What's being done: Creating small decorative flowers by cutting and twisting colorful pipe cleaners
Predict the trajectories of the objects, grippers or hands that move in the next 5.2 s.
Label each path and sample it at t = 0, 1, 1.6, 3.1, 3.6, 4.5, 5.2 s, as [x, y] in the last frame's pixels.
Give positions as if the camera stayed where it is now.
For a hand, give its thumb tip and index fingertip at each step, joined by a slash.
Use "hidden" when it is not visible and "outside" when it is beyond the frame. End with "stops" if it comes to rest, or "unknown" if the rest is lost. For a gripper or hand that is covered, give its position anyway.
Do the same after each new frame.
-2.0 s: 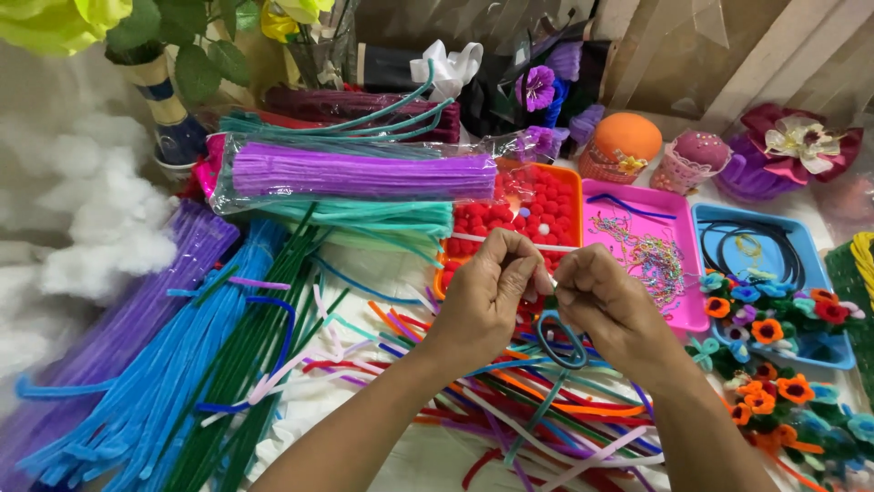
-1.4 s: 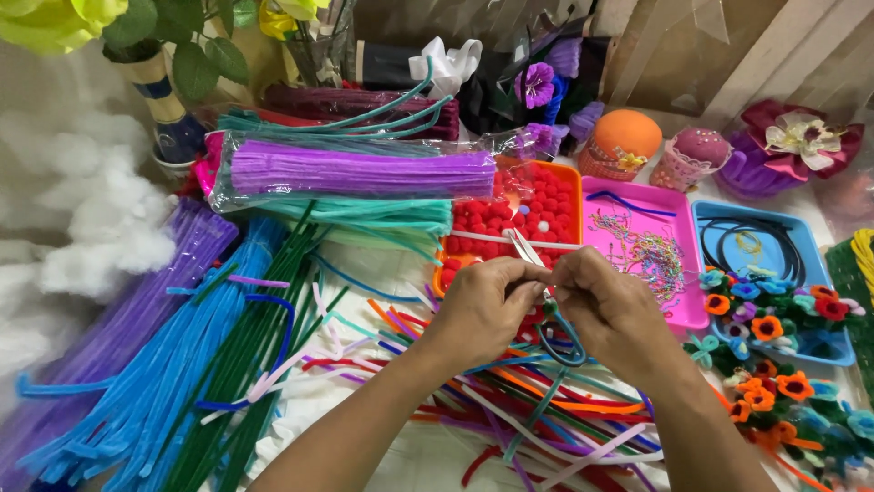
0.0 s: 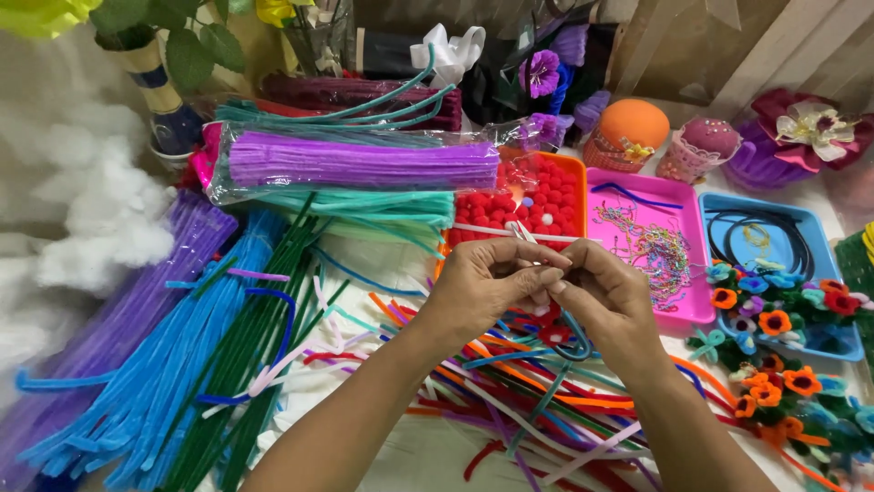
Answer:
small red pipe-cleaner flower bouquet: [548, 323] [547, 324] [543, 311] [517, 340] [517, 344] stops
left hand: [556, 271]/[560, 257] [553, 271]/[561, 260] [534, 265]/[553, 234] [515, 315]/[514, 287] [507, 319]/[506, 285] [507, 321]/[506, 285] [504, 325]/[504, 286]
right hand: [546, 282]/[543, 275] [559, 283]/[547, 278] [549, 263]/[543, 262] [535, 319]/[527, 321] [529, 324]/[523, 329] [530, 329]/[525, 335] [531, 331]/[530, 343]

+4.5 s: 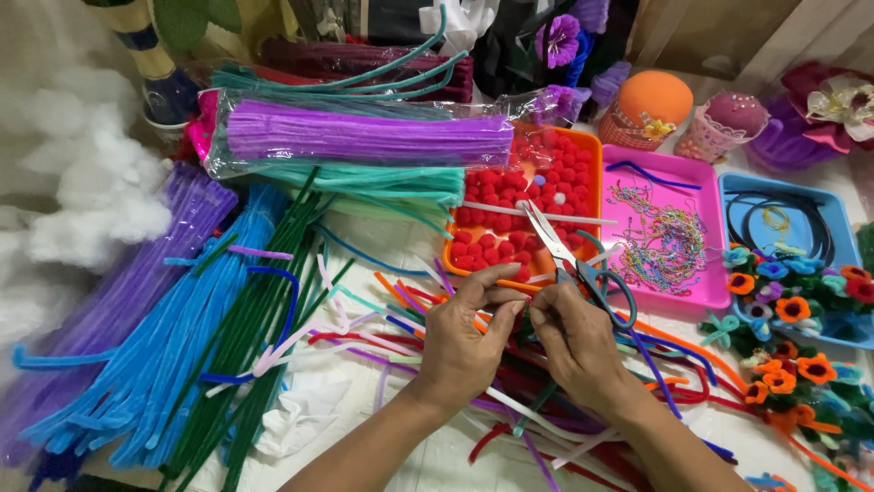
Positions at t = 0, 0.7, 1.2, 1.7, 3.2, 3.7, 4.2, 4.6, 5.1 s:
small red pipe-cleaner flower bouquet: [523, 331] [522, 330] [527, 331] [527, 333] [547, 321] [547, 329] [550, 330] [557, 348] [519, 298]
left hand: [519, 303]/[519, 265] [515, 307]/[516, 267] [523, 309]/[520, 268] [525, 314]/[521, 268] [544, 335]/[541, 309] [540, 331]/[542, 317] [539, 311]/[553, 314] [560, 348]/[556, 339] [495, 274]/[498, 284]
right hand: [541, 311]/[535, 317] [542, 313]/[540, 325] [542, 316]/[551, 331] [542, 320]/[551, 334] [579, 308]/[570, 308] [574, 312]/[564, 315] [580, 304]/[570, 303] [563, 305]/[556, 306] [548, 297]/[529, 277]

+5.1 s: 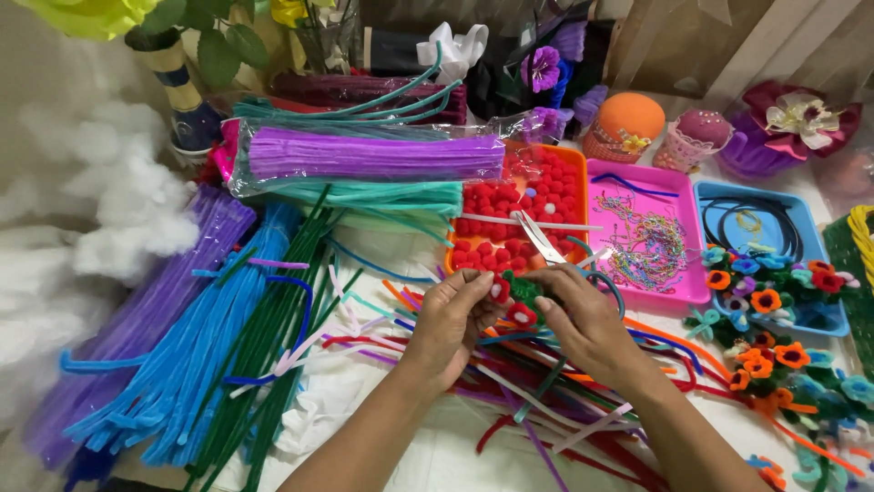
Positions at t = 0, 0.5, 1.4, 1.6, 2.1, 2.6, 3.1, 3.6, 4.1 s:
small red pipe-cleaner flower bouquet: [516, 297] [547, 283] [524, 293] [529, 294] [519, 291] [548, 287] [577, 273] [584, 293] [574, 284]
left hand: [494, 275]/[496, 285] [508, 285]/[514, 281] [525, 310]/[519, 283] [538, 319]/[525, 279] [522, 305]/[518, 296] [517, 261]/[527, 246] [573, 258]/[570, 225] [573, 283]/[586, 245] [563, 283]/[569, 247]
right hand: [542, 294]/[524, 278] [562, 297]/[547, 282] [545, 304]/[533, 286] [546, 303]/[532, 286] [532, 302]/[522, 304] [558, 294]/[537, 294] [583, 285]/[557, 291] [593, 302]/[580, 322] [596, 304]/[578, 262]

